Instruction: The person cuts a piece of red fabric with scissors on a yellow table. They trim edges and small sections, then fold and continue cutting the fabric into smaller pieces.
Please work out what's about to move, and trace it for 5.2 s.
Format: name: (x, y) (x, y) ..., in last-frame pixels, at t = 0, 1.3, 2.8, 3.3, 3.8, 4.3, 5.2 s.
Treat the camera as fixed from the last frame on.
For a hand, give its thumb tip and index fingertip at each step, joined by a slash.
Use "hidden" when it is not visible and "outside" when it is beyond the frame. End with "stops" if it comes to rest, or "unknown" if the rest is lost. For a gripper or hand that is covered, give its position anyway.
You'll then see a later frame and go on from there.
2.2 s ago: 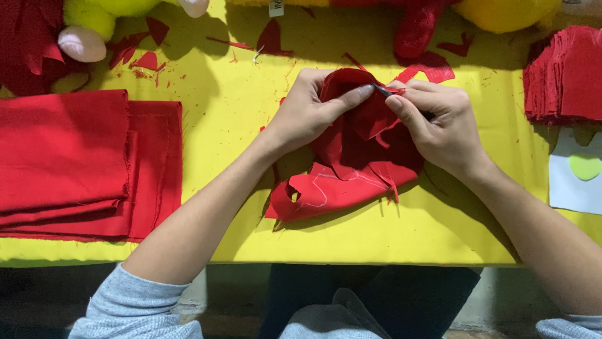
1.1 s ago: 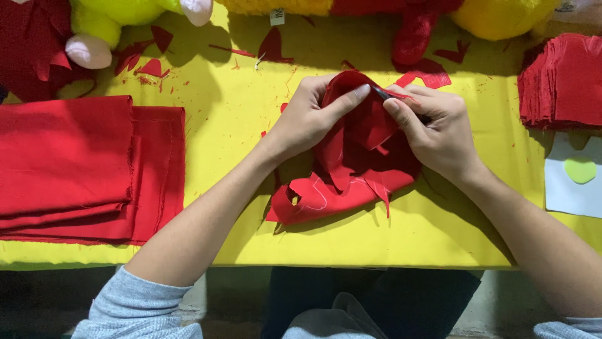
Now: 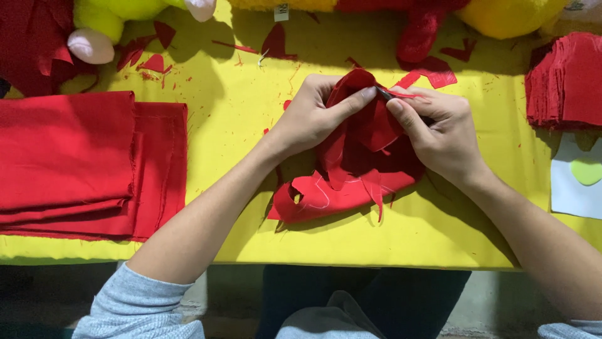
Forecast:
small red fabric piece: (367, 119) (375, 119) (377, 124) (377, 122) (382, 118) (377, 124) (370, 119)
small black thread snips with green handle: (389, 96) (394, 95) (393, 93) (395, 90) (402, 84) (411, 89) (390, 91)
left hand: (372, 97)/(372, 113) (376, 92)/(382, 92) (383, 102)/(395, 101) (387, 92)/(397, 99) (383, 92)/(390, 98) (380, 98)/(386, 98) (377, 85)/(387, 81)
right hand: (397, 101)/(385, 104) (397, 98)/(402, 128) (399, 100)/(388, 88) (402, 99)/(390, 91) (407, 88)/(398, 118) (390, 92)/(389, 78) (393, 96)/(381, 95)

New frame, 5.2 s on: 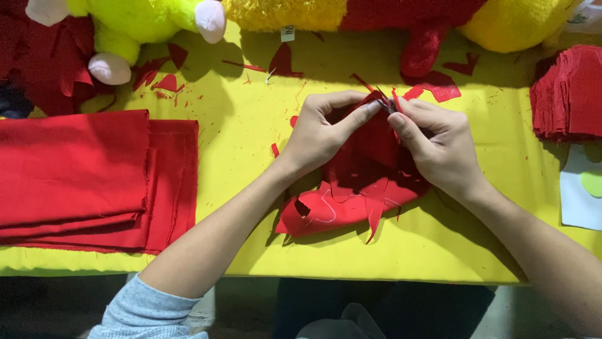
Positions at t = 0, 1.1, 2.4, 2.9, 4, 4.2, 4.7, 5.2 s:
small red fabric piece: (373, 137) (376, 139) (401, 96) (398, 76) (414, 63) (375, 69) (356, 75) (354, 66)
small black thread snips with green handle: (392, 108) (392, 107) (478, 64) (478, 63) (471, 71) (435, 85) (407, 77) (412, 79)
left hand: (378, 104)/(388, 101) (388, 111)/(398, 99) (378, 112)/(376, 48) (338, 61)/(323, 11) (382, 73)/(401, 80) (368, 85)/(326, 59) (362, 75)/(346, 65) (368, 74)/(358, 64)
right hand: (396, 113)/(384, 112) (394, 114)/(384, 116) (450, 67)/(457, 81) (456, 56)/(467, 80) (446, 62)/(446, 79) (399, 88)/(399, 87) (386, 70)/(385, 71) (388, 73)/(385, 81)

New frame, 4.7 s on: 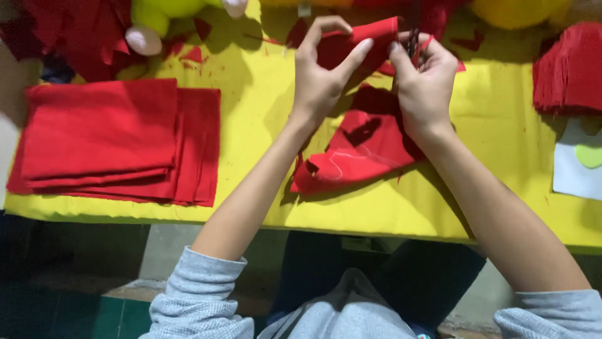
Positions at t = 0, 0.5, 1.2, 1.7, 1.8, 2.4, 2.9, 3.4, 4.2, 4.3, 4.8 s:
small red fabric piece: (362, 45) (359, 33) (345, 31) (349, 37) (349, 36) (350, 38) (352, 36) (352, 35) (348, 33) (343, 28) (342, 23)
small black thread snips with green handle: (413, 49) (417, 49) (382, 70) (386, 62) (386, 61) (386, 56) (386, 56) (386, 56) (393, 54) (400, 52) (394, 63)
left hand: (367, 43)/(352, 34) (372, 42)/(363, 31) (366, 30)/(343, 34) (366, 38)/(342, 35) (366, 39)/(341, 37) (367, 38)/(344, 35) (368, 37)/(346, 36) (369, 38)/(346, 34) (367, 36)/(344, 32) (358, 30)/(335, 27) (357, 24)/(333, 23)
right hand: (393, 41)/(391, 42) (394, 43)/(391, 52) (391, 53)/(358, 60) (391, 53)/(393, 92) (391, 51)/(391, 93) (391, 53)/(392, 94) (391, 54)/(394, 95) (393, 53)/(393, 95) (392, 53)/(394, 57) (392, 50)/(401, 53) (400, 50)/(365, 52)

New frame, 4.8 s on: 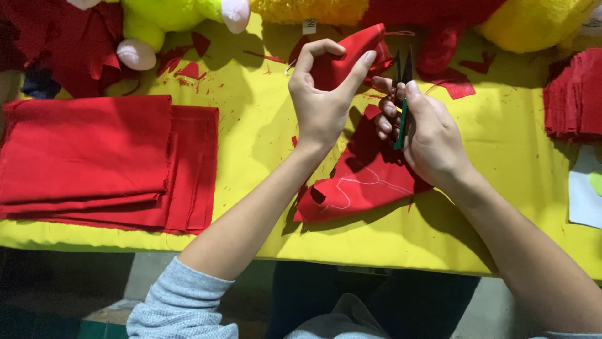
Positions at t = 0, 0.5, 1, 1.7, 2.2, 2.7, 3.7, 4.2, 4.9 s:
small red fabric piece: (353, 55) (356, 55) (360, 59) (360, 60) (362, 60) (365, 61) (367, 67) (369, 66) (372, 65)
small black thread snips with green handle: (404, 94) (395, 90) (392, 88) (395, 87) (394, 86) (395, 89) (398, 96) stops
left hand: (369, 56)/(344, 54) (374, 58)/(349, 55) (376, 63)/(350, 59) (379, 61)/(352, 59) (380, 64)/(353, 58) (382, 67)/(355, 60) (384, 72)/(357, 61) (388, 73)/(360, 60) (390, 77)/(364, 62)
right hand: (411, 82)/(373, 81) (402, 84)/(376, 92) (398, 85)/(389, 115) (399, 84)/(391, 113) (398, 86)/(391, 116) (400, 84)/(392, 112) (404, 84)/(398, 117) stops

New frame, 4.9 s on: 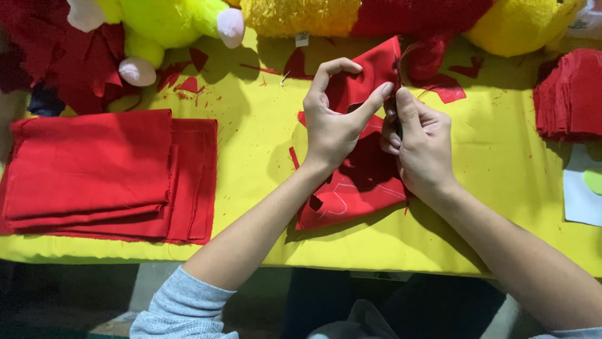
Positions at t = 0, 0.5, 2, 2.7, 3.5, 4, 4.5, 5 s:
small red fabric piece: (367, 75) (366, 74) (371, 81) (366, 103) (367, 117) (351, 115) (343, 115) (347, 118)
small black thread snips with green handle: (397, 104) (396, 101) (409, 93) (419, 93) (412, 81) (390, 104) (393, 99) (389, 104)
left hand: (385, 86)/(359, 72) (387, 86)/(358, 74) (386, 91)/(363, 78) (257, 44)/(311, 24) (345, 99)/(363, 104) (360, 97)/(347, 75) (351, 92)/(338, 67) (360, 97)/(343, 70)
right hand: (403, 90)/(393, 124) (403, 89)/(395, 125) (415, 87)/(399, 115) (409, 106)/(413, 90) (385, 93)/(390, 96) (388, 105)/(384, 90) (390, 100)/(384, 93) (387, 106)/(381, 108)

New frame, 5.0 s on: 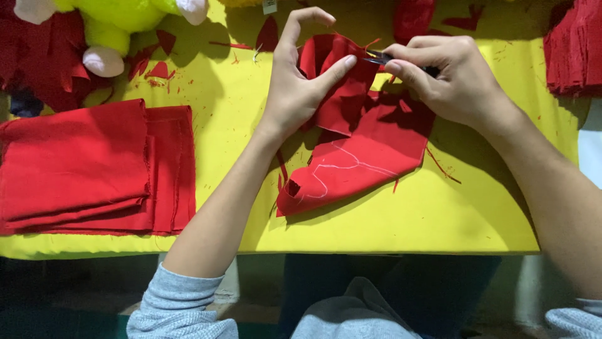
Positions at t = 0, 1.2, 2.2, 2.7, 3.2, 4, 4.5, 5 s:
left hand: (353, 54)/(331, 22) (359, 57)/(334, 26) (363, 59)/(335, 27) (364, 64)/(335, 28) (366, 64)/(335, 28) (365, 62)/(330, 31) (367, 65)/(332, 32) (370, 64)/(335, 30)

